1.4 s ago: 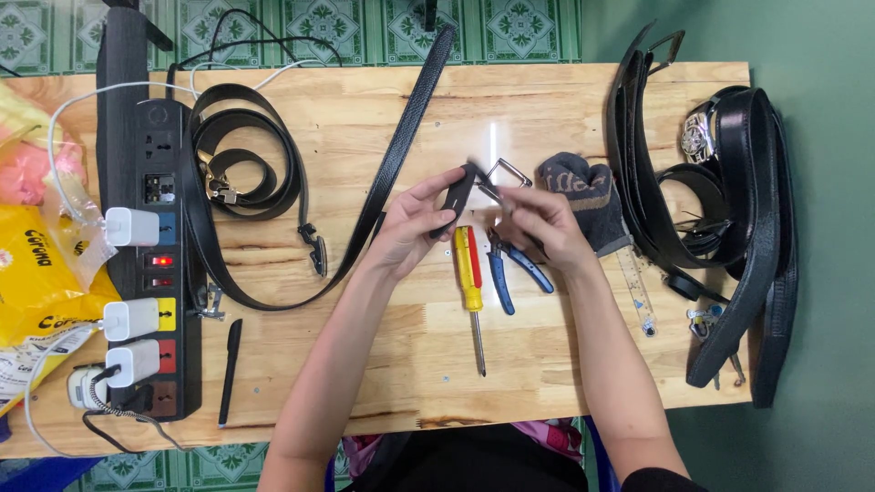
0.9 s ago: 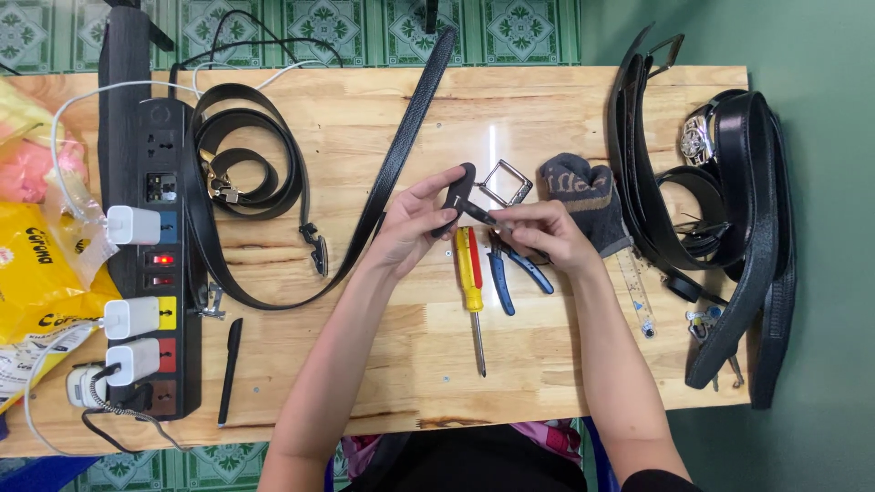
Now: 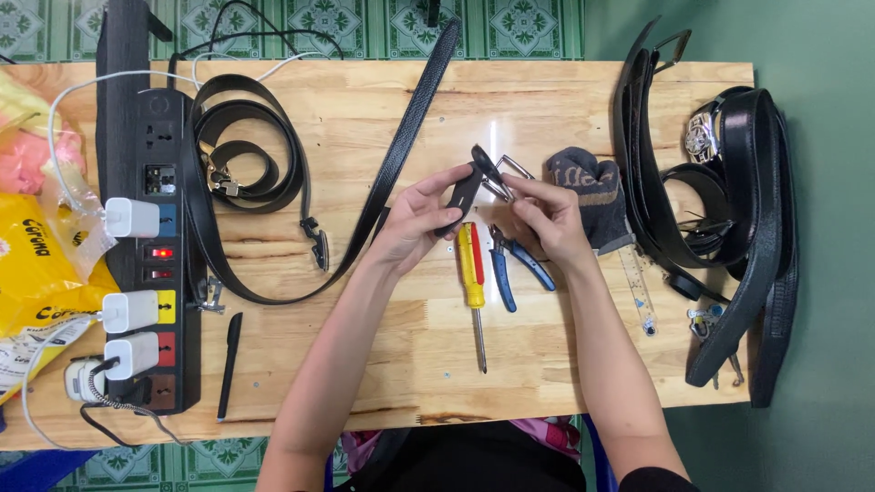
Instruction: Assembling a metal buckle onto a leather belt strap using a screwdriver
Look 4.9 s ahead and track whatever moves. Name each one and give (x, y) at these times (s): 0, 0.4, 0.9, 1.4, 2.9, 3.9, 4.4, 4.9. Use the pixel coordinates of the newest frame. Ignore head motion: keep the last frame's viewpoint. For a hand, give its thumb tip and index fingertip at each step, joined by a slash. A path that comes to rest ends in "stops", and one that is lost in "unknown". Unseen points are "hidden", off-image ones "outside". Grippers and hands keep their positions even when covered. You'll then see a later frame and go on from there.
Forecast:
small black-handled scissors: (494, 176) (492, 195) (476, 200) (509, 165) (473, 200) (466, 207) stops
left hand: (463, 214)/(469, 169) (463, 212)/(468, 169) (462, 211)/(467, 169) (472, 219)/(471, 164) (458, 195)/(454, 176) (458, 207)/(463, 172) (460, 206)/(461, 171) (465, 210)/(468, 174)
right hand: (516, 205)/(504, 176) (509, 217)/(497, 194) (496, 222)/(489, 205) (519, 193)/(517, 168) (482, 223)/(491, 193) (482, 221)/(475, 205) (486, 220)/(481, 204) (481, 226)/(476, 208)

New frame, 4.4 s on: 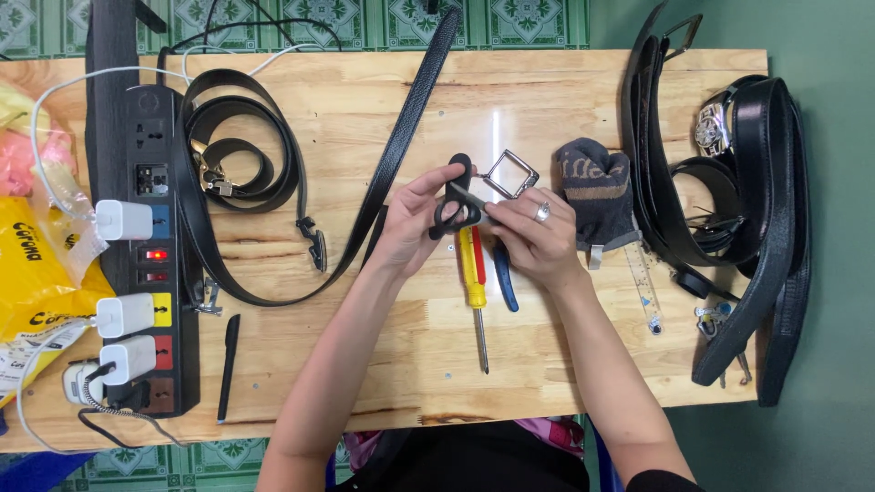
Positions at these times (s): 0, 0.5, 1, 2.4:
small black-handled scissors: (469, 208) (469, 214) (472, 223) (479, 222)
left hand: (460, 206)/(462, 169) (465, 212)/(469, 173) (470, 220)/(478, 180) (460, 216)/(478, 176)
right hand: (487, 223)/(482, 206) (482, 229)/(477, 209) (486, 239)/(476, 209) (488, 237)/(499, 191)

